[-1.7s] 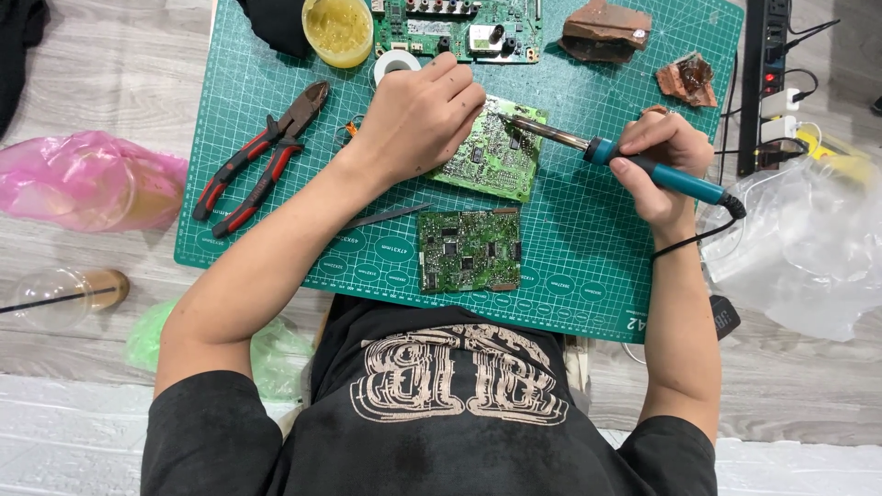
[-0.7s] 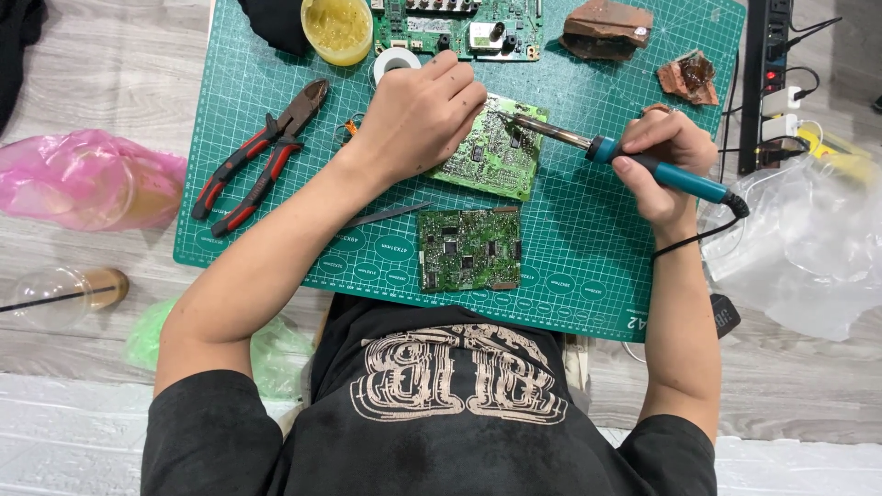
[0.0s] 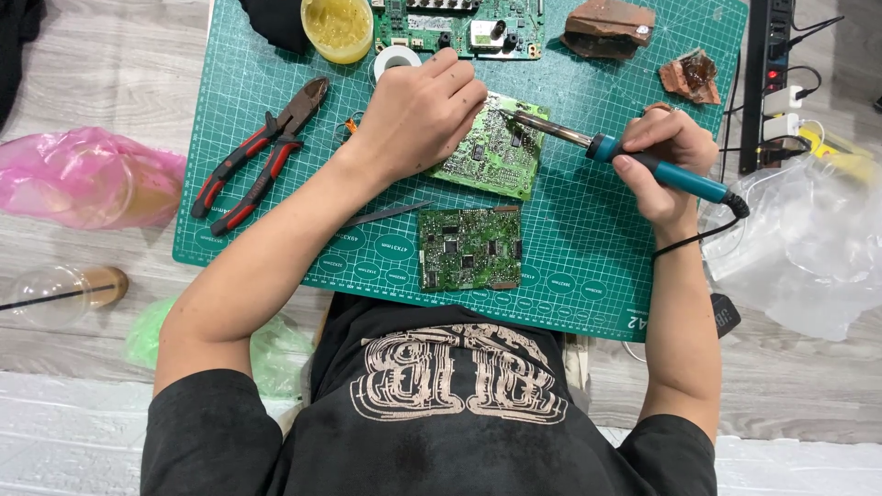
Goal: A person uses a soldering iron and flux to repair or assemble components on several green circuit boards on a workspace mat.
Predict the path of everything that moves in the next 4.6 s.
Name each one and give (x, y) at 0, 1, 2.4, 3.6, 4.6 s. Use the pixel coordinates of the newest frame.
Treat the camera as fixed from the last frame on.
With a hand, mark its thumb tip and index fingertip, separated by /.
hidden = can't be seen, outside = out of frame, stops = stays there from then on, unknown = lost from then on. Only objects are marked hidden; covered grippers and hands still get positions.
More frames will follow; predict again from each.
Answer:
left hand: (478, 95)/(469, 94) (475, 92)/(468, 90) (465, 99)/(465, 94) (459, 94)/(459, 90) (464, 99)/(463, 93)

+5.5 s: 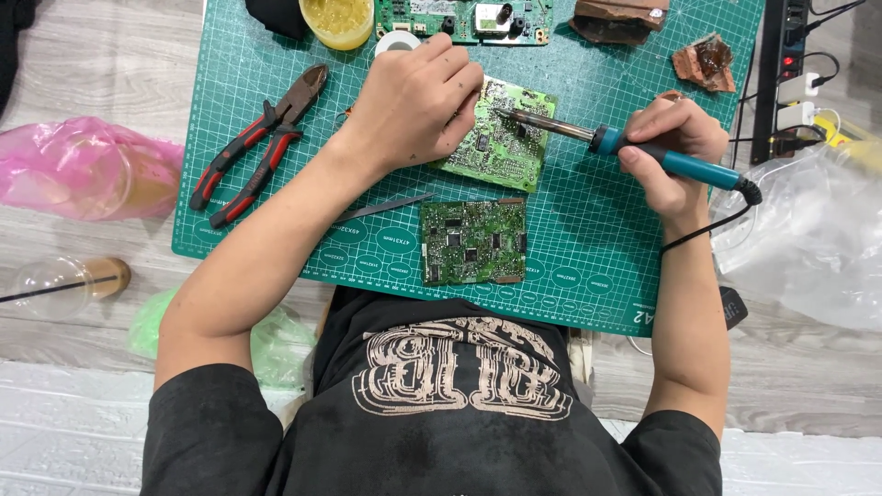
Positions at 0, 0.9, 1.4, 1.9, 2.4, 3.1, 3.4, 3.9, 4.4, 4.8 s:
left hand: (470, 90)/(467, 83) (473, 90)/(468, 86) (470, 91)/(469, 86) (463, 91)/(465, 83) (465, 97)/(468, 87) (466, 98)/(468, 91) (467, 99)/(468, 91) (463, 95)/(465, 86) (458, 77)/(462, 73) (453, 57)/(454, 54)

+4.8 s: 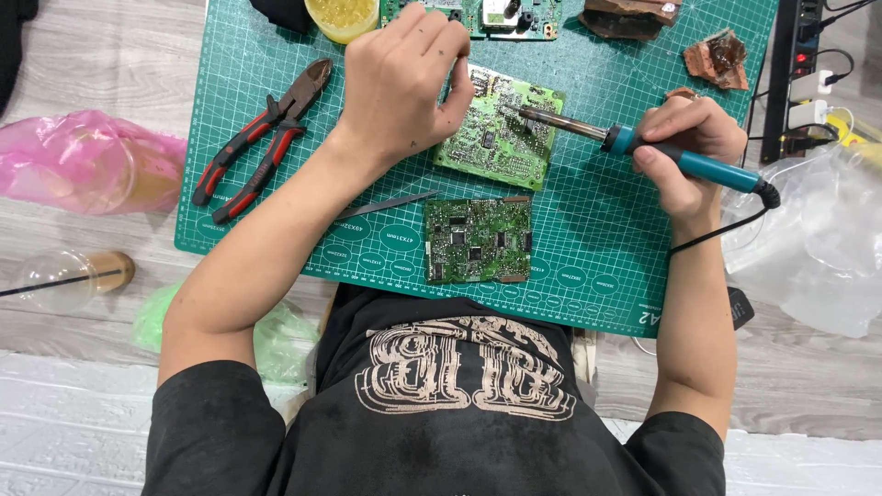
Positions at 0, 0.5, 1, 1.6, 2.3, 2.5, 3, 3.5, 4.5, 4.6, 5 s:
teal-handled soldering iron: (631, 145) (617, 140) (592, 147) (604, 142) (606, 144) (608, 142) (583, 142) (581, 143) (586, 136) stops
left hand: (460, 52)/(461, 48) (449, 39)/(451, 39) (437, 28)/(441, 30) (436, 26)/(439, 30) (437, 28)/(437, 28) (437, 25)/(438, 29) (434, 22)/(439, 24) stops
right hand: (637, 151)/(658, 138) (611, 157)/(635, 137) (589, 164)/(611, 147) (604, 155)/(626, 140) (610, 155)/(629, 143) (613, 150)/(631, 141) (599, 155)/(603, 137) (593, 156)/(598, 140) (600, 149)/(606, 132) stops

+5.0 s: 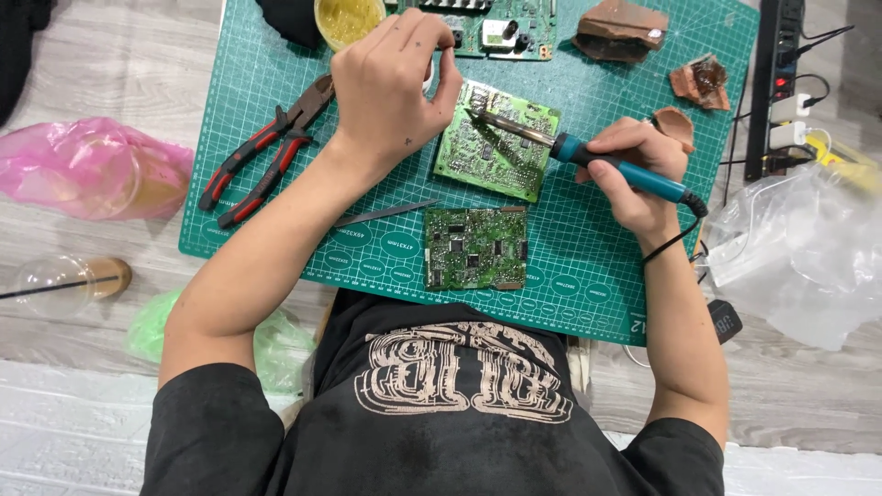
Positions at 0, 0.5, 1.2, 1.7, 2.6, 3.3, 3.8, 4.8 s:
teal-handled soldering iron: (579, 153) (591, 150) (590, 151) (590, 149) (600, 143) (600, 137) (621, 129) (604, 147)
left hand: (446, 44)/(445, 45) (454, 33)/(457, 34) (452, 22)/(461, 14) (433, 8)/(429, 1) outside outside (410, 27)/(408, 34) (430, 95)/(423, 95)
right hand: (592, 166)/(598, 151) (599, 162)/(607, 147) (598, 165)/(606, 150) (597, 162)/(604, 148) (611, 154)/(615, 140) (626, 152)/(626, 133) (646, 141)/(640, 127) (673, 122)/(636, 144)

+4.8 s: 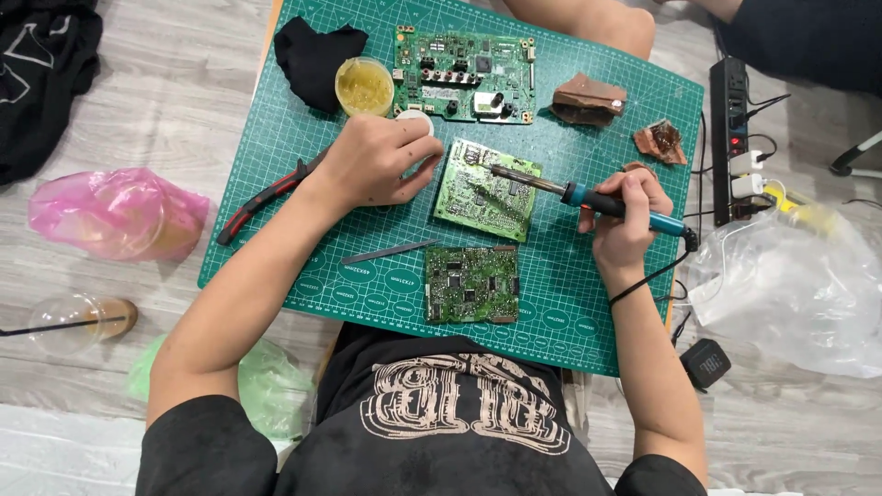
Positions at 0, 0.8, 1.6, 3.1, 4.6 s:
teal-handled soldering iron: (583, 197) (569, 199) (570, 200) (570, 200) (561, 200)
right hand: (638, 176)/(609, 195) (616, 179)/(591, 196) (611, 180)/(596, 198) (609, 181)/(597, 197) (594, 184)/(583, 199)

